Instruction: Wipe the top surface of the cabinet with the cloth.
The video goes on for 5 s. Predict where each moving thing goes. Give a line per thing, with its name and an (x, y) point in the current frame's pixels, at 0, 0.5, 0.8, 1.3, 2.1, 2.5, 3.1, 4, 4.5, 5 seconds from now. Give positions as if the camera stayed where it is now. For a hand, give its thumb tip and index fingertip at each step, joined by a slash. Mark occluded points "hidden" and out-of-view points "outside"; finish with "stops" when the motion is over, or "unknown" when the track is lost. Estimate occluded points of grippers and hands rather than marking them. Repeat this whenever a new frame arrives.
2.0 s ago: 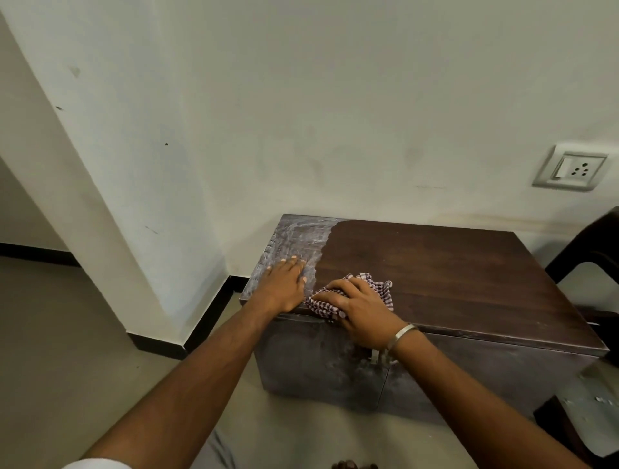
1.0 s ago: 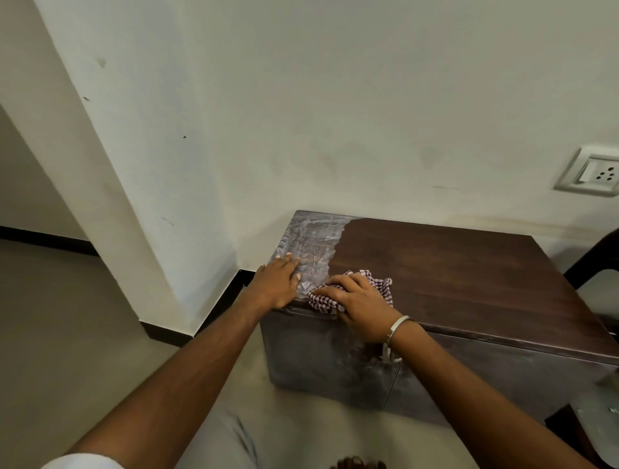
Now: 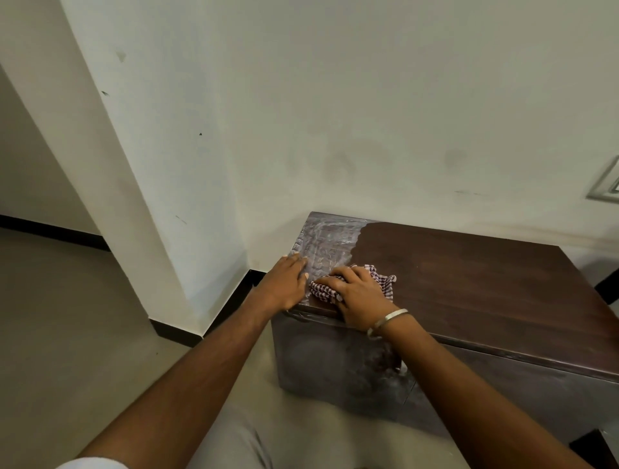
checkered cloth: (353, 283) (353, 277) (360, 272) (360, 266) (364, 260) (365, 256) (359, 249) (360, 243) (360, 241) (357, 239)
left hand: (307, 270)/(304, 253) (307, 266)/(306, 249) (309, 261)/(307, 245) (311, 257)/(310, 241) (311, 255)/(312, 239) (312, 252)/(312, 237) (314, 248)/(314, 233) (317, 242)/(317, 228) (319, 239)/(318, 226) (320, 237)/(320, 224)
right hand: (332, 297)/(318, 274) (334, 288)/(319, 268) (344, 282)/(329, 263) (342, 276)/(328, 257) (347, 270)/(333, 252) (349, 267)/(336, 249) (341, 258)/(329, 241) (342, 250)/(331, 234) stops

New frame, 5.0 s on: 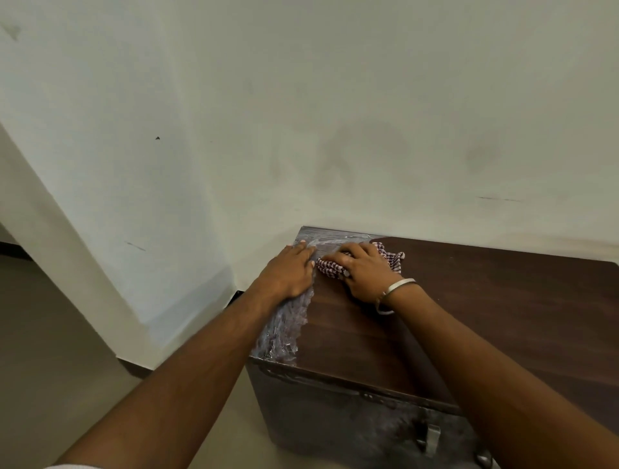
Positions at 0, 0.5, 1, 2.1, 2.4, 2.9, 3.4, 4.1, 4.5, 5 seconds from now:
checkered cloth: (360, 261) (362, 261) (366, 258) (373, 244) (375, 246) (366, 239) (363, 235) (356, 234) (346, 232) (336, 231)
left hand: (313, 260)/(312, 242) (314, 256)/(314, 239) (316, 254)/(315, 237) (317, 247)/(315, 231) (317, 245)/(316, 230) (321, 244)/(318, 228) (319, 241)/(316, 226) (315, 241)/(312, 227) (307, 242)/(304, 226) (300, 246)/(295, 232)
right hand: (340, 272)/(324, 253) (344, 271)/(328, 252) (350, 268)/(333, 250) (353, 252)/(339, 234) (356, 255)/(341, 237) (347, 248)/(334, 230) (345, 242)/(333, 224) (338, 243)/(325, 224) (328, 241)/(316, 224) (322, 242)/(310, 222)

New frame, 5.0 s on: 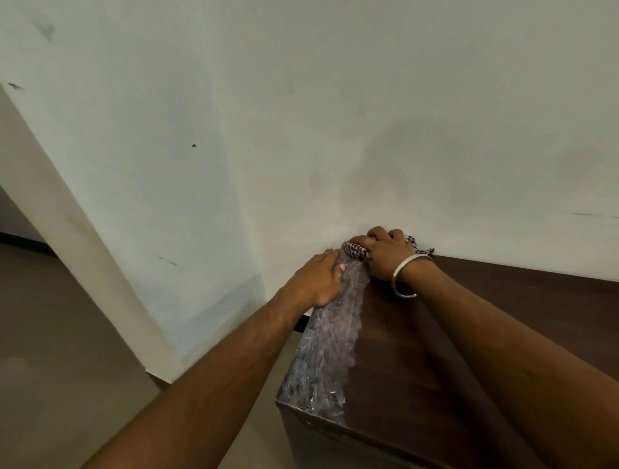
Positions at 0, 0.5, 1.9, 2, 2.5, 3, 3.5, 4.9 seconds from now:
checkered cloth: (384, 249) (383, 250) (379, 274) (376, 274) (374, 287) (377, 299) (371, 313) (358, 317)
left hand: (342, 265)/(335, 248) (336, 269)/(331, 255) (321, 290)/(332, 297) (320, 290)/(331, 297) (322, 299)/(335, 314) (316, 309)/(330, 324) (311, 326)/(324, 343) (304, 343)/(319, 356)
right hand: (367, 261)/(353, 237) (366, 263)/(350, 239) (362, 292)/(338, 264) (355, 292)/(333, 263) (351, 305)/(327, 277) (352, 319)/(327, 290) (347, 334)/(322, 303) (333, 338)/(310, 309)

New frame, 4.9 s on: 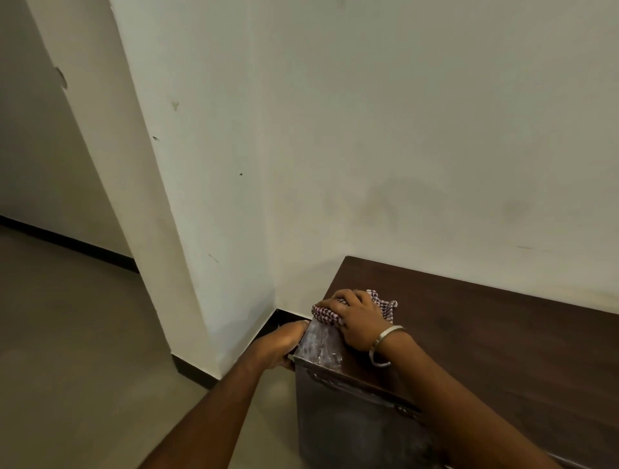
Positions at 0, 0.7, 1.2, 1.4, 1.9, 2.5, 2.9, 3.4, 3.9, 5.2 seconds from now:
checkered cloth: (354, 308) (359, 313) (356, 320) (348, 328) (345, 338) (344, 348) (340, 351) (383, 350) (456, 340) (509, 306)
left hand: (313, 324)/(324, 335) (309, 335)/(322, 343) (308, 339)/(320, 351) (308, 341)/(321, 351) (304, 350)/(316, 358) (300, 353)/(313, 363) (300, 353)/(313, 364) (300, 331)/(315, 340) (313, 317)/(318, 329) (431, 308)/(425, 285)
right hand: (335, 321)/(319, 300) (343, 327)/(321, 302) (336, 338)/(316, 310) (326, 346)/(309, 318) (318, 366)/(304, 330) (322, 372)/(304, 339) (319, 374)/(299, 342) (365, 367)/(342, 340) (437, 350)/(414, 322) (481, 310)/(468, 287)

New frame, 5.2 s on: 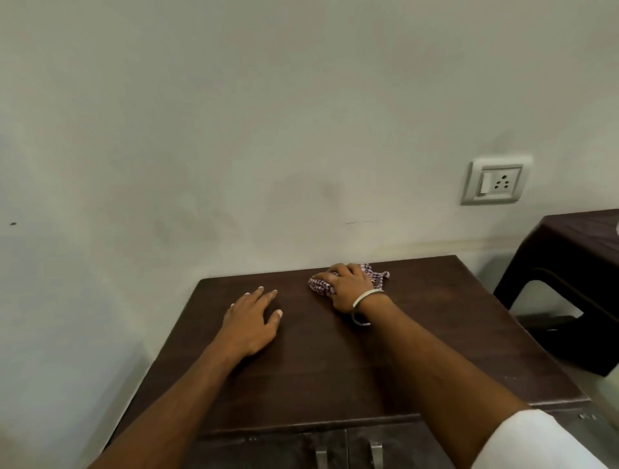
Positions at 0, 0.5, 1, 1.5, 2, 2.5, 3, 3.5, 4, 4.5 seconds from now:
checkered cloth: (349, 280) (436, 263) (450, 264) (470, 289) (498, 323) (530, 358) (557, 394) (479, 417) (406, 428) (330, 441)
left hand: (280, 310)/(274, 288) (336, 305)/(332, 284) (353, 305)/(347, 283) (353, 320)/(347, 296) (357, 341)/(349, 314) (360, 357)/(351, 325) (358, 373)/(349, 339) (344, 381)/(339, 347) (297, 388)/(293, 353) (246, 394)/(244, 359)
right hand: (328, 293)/(315, 274) (417, 272)/(405, 253) (444, 273)/(431, 254) (467, 300)/(449, 278) (491, 335)/(472, 307) (523, 374)/(498, 336) (540, 405)/(507, 361) (446, 435)/(417, 383) (373, 451)/(345, 396) (300, 463)/(271, 409)

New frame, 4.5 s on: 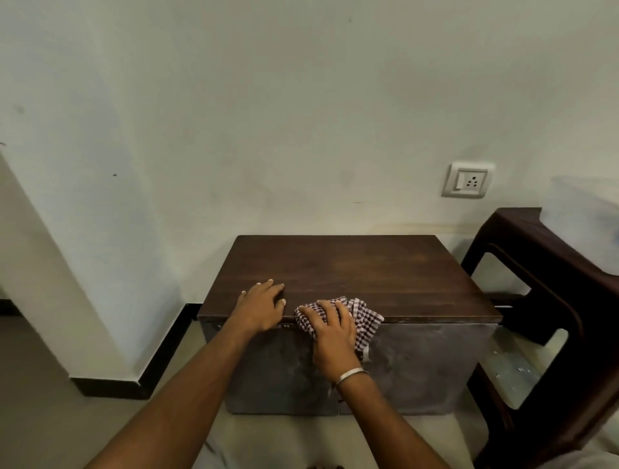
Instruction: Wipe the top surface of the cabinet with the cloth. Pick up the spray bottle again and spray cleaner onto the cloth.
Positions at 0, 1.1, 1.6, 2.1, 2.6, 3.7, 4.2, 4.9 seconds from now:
checkered cloth: (339, 323) (256, 316) (236, 313) (235, 285) (321, 273) (594, 196) (577, 174) (532, 151)
left hand: (284, 299)/(281, 281) (229, 293)/(231, 278) (212, 291)/(221, 281) (230, 243)/(249, 256) (330, 254)/(328, 247) (616, 163)/(589, 162) (594, 141)/(568, 141) (539, 121)/(523, 121)
right hand: (320, 334)/(303, 303) (233, 333)/(218, 306) (209, 349)/(192, 321) (225, 286)/(218, 267) (338, 254)/(334, 241) outside outside outside

